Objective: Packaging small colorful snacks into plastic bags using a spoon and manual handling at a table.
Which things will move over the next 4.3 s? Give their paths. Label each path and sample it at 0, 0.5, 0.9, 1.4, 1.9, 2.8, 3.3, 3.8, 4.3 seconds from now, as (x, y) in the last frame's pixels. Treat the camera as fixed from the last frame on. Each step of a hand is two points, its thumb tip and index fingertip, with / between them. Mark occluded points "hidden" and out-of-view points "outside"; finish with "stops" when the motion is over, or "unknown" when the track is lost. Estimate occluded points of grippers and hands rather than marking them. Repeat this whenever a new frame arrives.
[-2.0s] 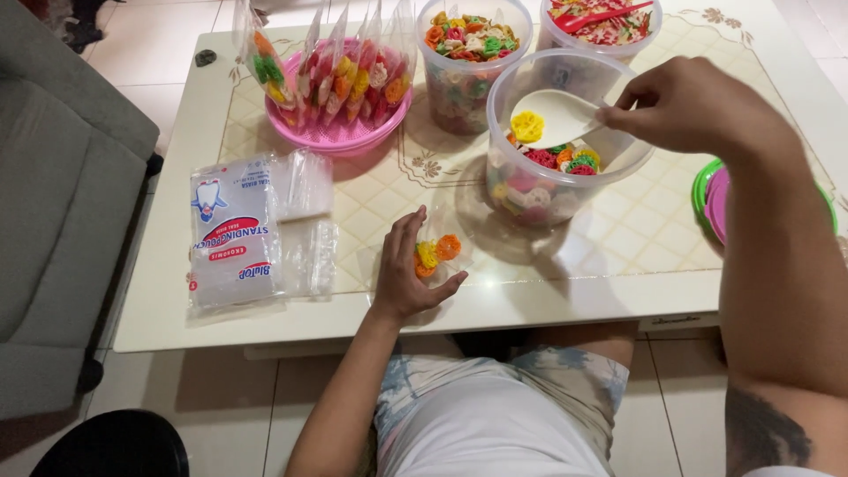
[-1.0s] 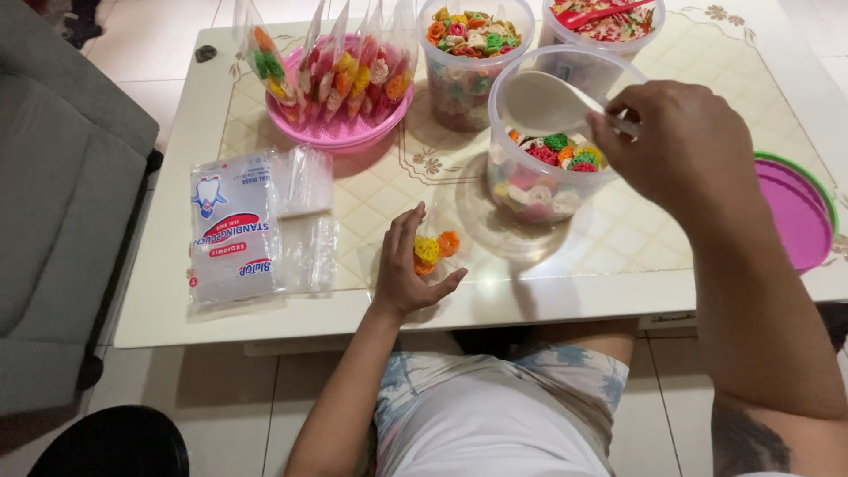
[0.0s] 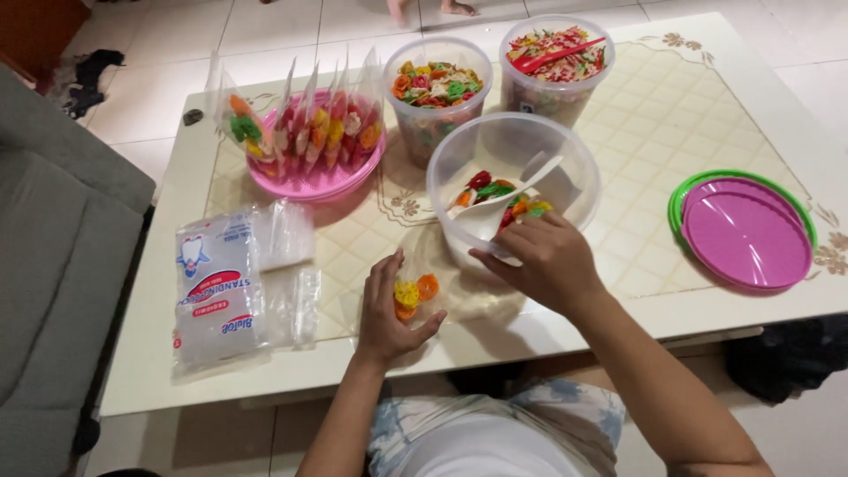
large clear tub of colorful crackers: (511, 192) (500, 184) (497, 185) (552, 190) (642, 212) (627, 206) stops
clear plastic pouch with crackers: (415, 291) (409, 290) (370, 287) (381, 296) (392, 277) (406, 235) (401, 236) (388, 238) (389, 243)
yellow wheel cracker: (407, 294) (401, 293) (367, 290) (379, 299) (388, 280) (408, 227) (401, 217) (377, 232) (380, 237)
left hand: (444, 314)/(401, 251) (439, 312)/(393, 247) (398, 298)/(344, 252) (417, 305)/(362, 262) (427, 288)/(368, 244) (403, 222)/(394, 207) (399, 225)/(402, 207) (361, 211)/(387, 203) (365, 209)/(390, 203)
right hand: (478, 249)/(499, 249) (467, 238)/(480, 226) (455, 299)/(456, 277) (547, 254)/(592, 242) (644, 290)/(679, 246) (418, 241)/(417, 230) (418, 256)/(412, 239) (419, 241)/(410, 257) (413, 249)/(409, 250)

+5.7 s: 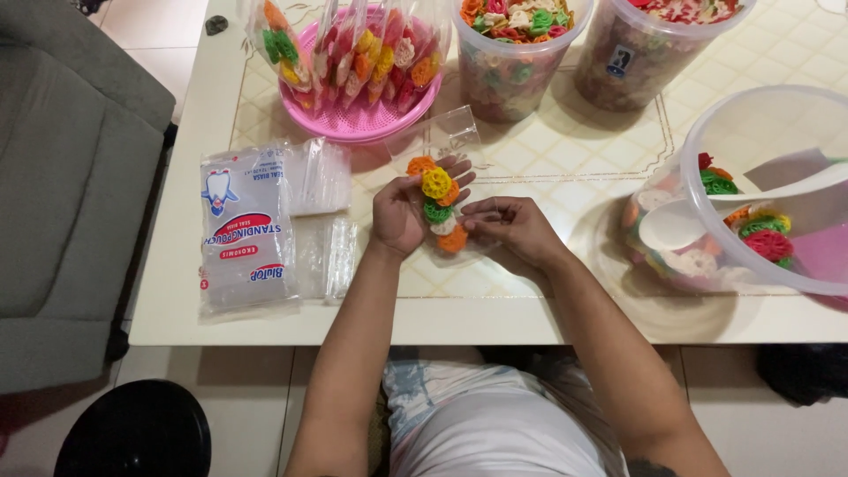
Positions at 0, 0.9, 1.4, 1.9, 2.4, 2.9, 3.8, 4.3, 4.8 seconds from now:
left hand: (416, 179)/(451, 157) (438, 190)/(453, 157) (423, 210)/(455, 153) (448, 207)/(459, 157) (431, 187)/(458, 158) (425, 196)/(452, 161) (411, 188)/(453, 153) (410, 185)/(452, 149) (409, 180)/(446, 147)

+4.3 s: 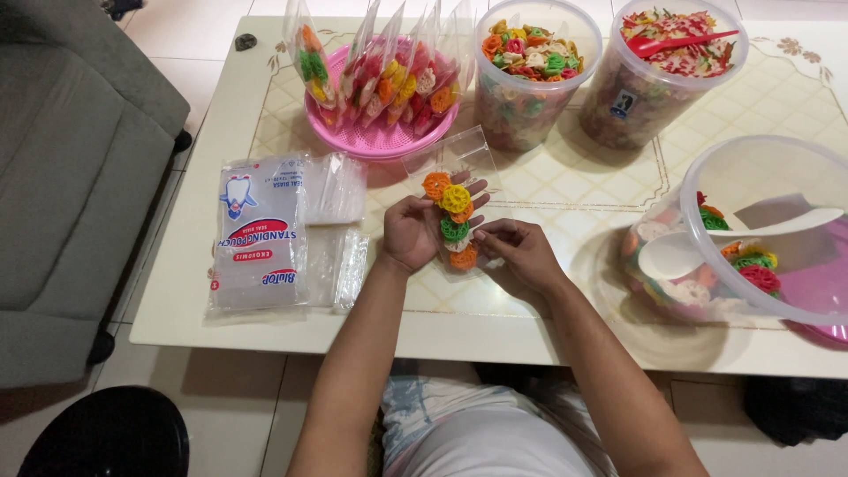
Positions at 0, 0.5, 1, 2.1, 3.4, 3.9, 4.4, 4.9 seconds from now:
white plastic spoon: (726, 237) (726, 237) (726, 237) (726, 237) (726, 237) (726, 237) (715, 255) (736, 239)
clear plastic pouch with crackers: (453, 213) (448, 210) (446, 210) (450, 209) (455, 219) (424, 257) (437, 277) (455, 277)
yellow wheel cracker: (456, 199) (448, 196) (448, 198) (450, 194) (459, 203) (423, 238) (444, 266) (460, 274)
left hand: (427, 202)/(468, 172) (426, 198)/(462, 170) (446, 204)/(460, 173) (434, 214)/(462, 171) (449, 197)/(451, 186) (451, 248)/(441, 225) (466, 276)/(440, 215) (488, 305)/(460, 227)
right hand: (477, 239)/(475, 231) (475, 250)/(471, 233) (474, 247)/(476, 230) (478, 237)/(478, 227) (478, 258)/(483, 241) (609, 302)/(611, 253) (745, 262)/(755, 262) (765, 249)/(759, 248)

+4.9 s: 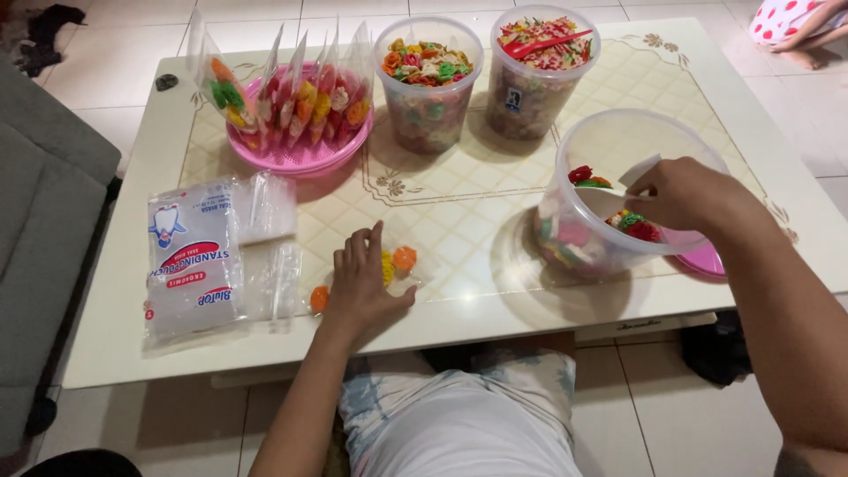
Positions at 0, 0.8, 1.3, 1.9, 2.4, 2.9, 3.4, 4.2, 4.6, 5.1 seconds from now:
white plastic spoon: (616, 201) (612, 195) (631, 189) (536, 204) (486, 211) (615, 198) (618, 206) (652, 166) (533, 216) (589, 147)
clear plastic pouch with crackers: (382, 270) (401, 270) (396, 270) (411, 276) (417, 276) (378, 257) (384, 260) (389, 265) (424, 275) (409, 270)
yellow wheel cracker: (386, 266) (398, 273) (392, 274) (406, 281) (412, 283) (374, 264) (378, 267) (382, 272) (417, 283) (403, 283)
red wheel cracker: hidden hidden hidden hidden hidden hidden hidden (606, 166) (494, 230) (405, 255)
white wheel cracker: hidden hidden (591, 197) (493, 219) (403, 267) hidden hidden hidden hidden hidden
left hand: (416, 291)/(380, 224) (434, 296)/(389, 205) (425, 290)/(389, 209) (446, 301)/(409, 215) (454, 300)/(405, 222) (413, 272)/(367, 201) (416, 278)/(372, 206) (427, 289)/(381, 207) (465, 303)/(420, 213) (449, 299)/(401, 216)
right hand: (632, 203)/(631, 205) (624, 193)/(634, 204) (656, 193)/(664, 210) (563, 198)/(578, 202) (518, 228)/(540, 226) (631, 195)/(634, 190) (633, 207)/(638, 216) (676, 171)/(705, 200) (558, 213)/(580, 221) (610, 154)/(639, 168)

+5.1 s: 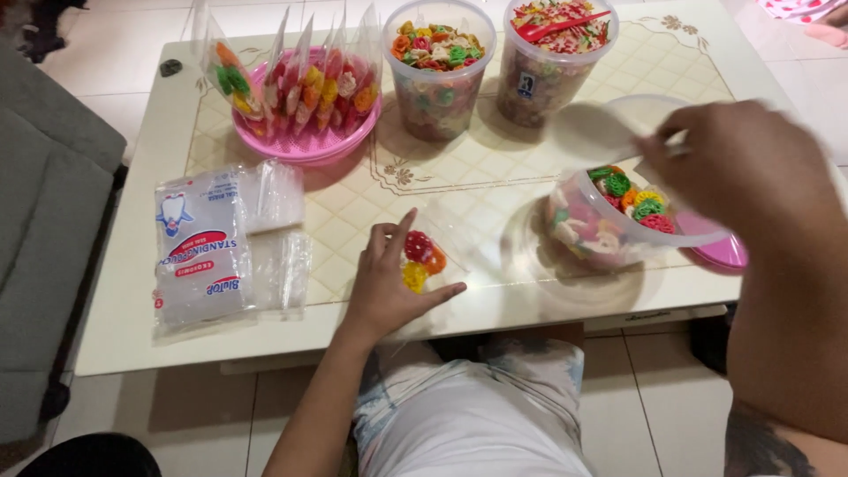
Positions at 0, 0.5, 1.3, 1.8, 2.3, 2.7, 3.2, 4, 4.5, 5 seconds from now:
white plastic spoon: (610, 136) (623, 198) (653, 153) (502, 220) (650, 167) (652, 209) stops
clear plastic pouch with crackers: (420, 262) (411, 257) (415, 255) (423, 252) (403, 249) (393, 240) (430, 245) (431, 258) stops
yellow wheel cracker: (413, 276) (406, 272) (408, 268) (418, 263) (395, 255) (388, 240) (438, 254) (431, 251) (426, 255) (436, 256)
red wheel cracker: (416, 246) (406, 241) (413, 239) (428, 234) (398, 233) (382, 219) (417, 217) (418, 229) (412, 235) (415, 235)
white wheel cracker: hidden hidden hidden hidden hidden hidden (419, 264) (419, 277) stops
white wheel cracker: hidden hidden (605, 160) (461, 249) (411, 263) (404, 240) (442, 239) (453, 244) stops
left hand: (460, 291)/(412, 207) (448, 283)/(401, 205) (456, 284)/(410, 200) (471, 284)/(422, 192) (450, 270)/(382, 189) (448, 233)/(355, 186) (429, 235)/(425, 213) (442, 260)/(442, 241) (442, 267)/(443, 246) (432, 255)/(437, 238)
right hand: (632, 143)/(661, 158) (632, 201)/(653, 214) (682, 155)/(705, 172) (534, 219)/(542, 219) (679, 178)/(698, 178) (514, 241)/(512, 218) (438, 276)/(438, 252) (437, 271)/(434, 264) (428, 282)/(435, 276) (435, 278)/(442, 278)

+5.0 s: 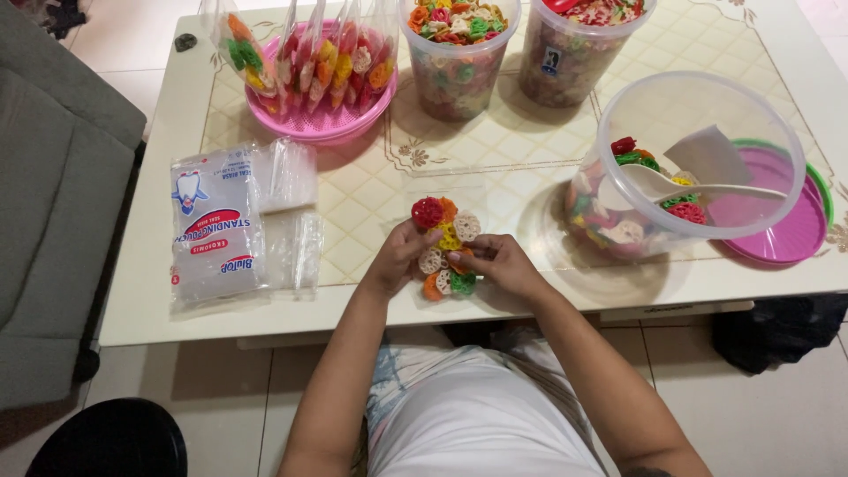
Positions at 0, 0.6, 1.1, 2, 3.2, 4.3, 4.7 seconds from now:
clear plastic pouch with crackers: (444, 241) (437, 252) (437, 262) (440, 254) (440, 255) (439, 248) (438, 247)
yellow wheel cracker: (448, 236) (438, 250) (440, 260) (446, 254) (442, 258) (439, 245) (440, 246)
red wheel cracker: (427, 213) (413, 225) (421, 233) (435, 221) (425, 224) stops
white wheel cracker: (429, 261) (425, 274) (422, 282) (427, 270) (424, 272) (425, 264) (424, 264)
white wheel cracker: (466, 227) (452, 236) (461, 257) (467, 263) (459, 263) (459, 260) (457, 256)
right hand: (447, 258)/(454, 259) (447, 269)/(448, 257) (457, 238)/(450, 250) (456, 242)/(450, 237) (449, 273)/(448, 247) (453, 255)/(447, 233) (445, 268)/(442, 239)

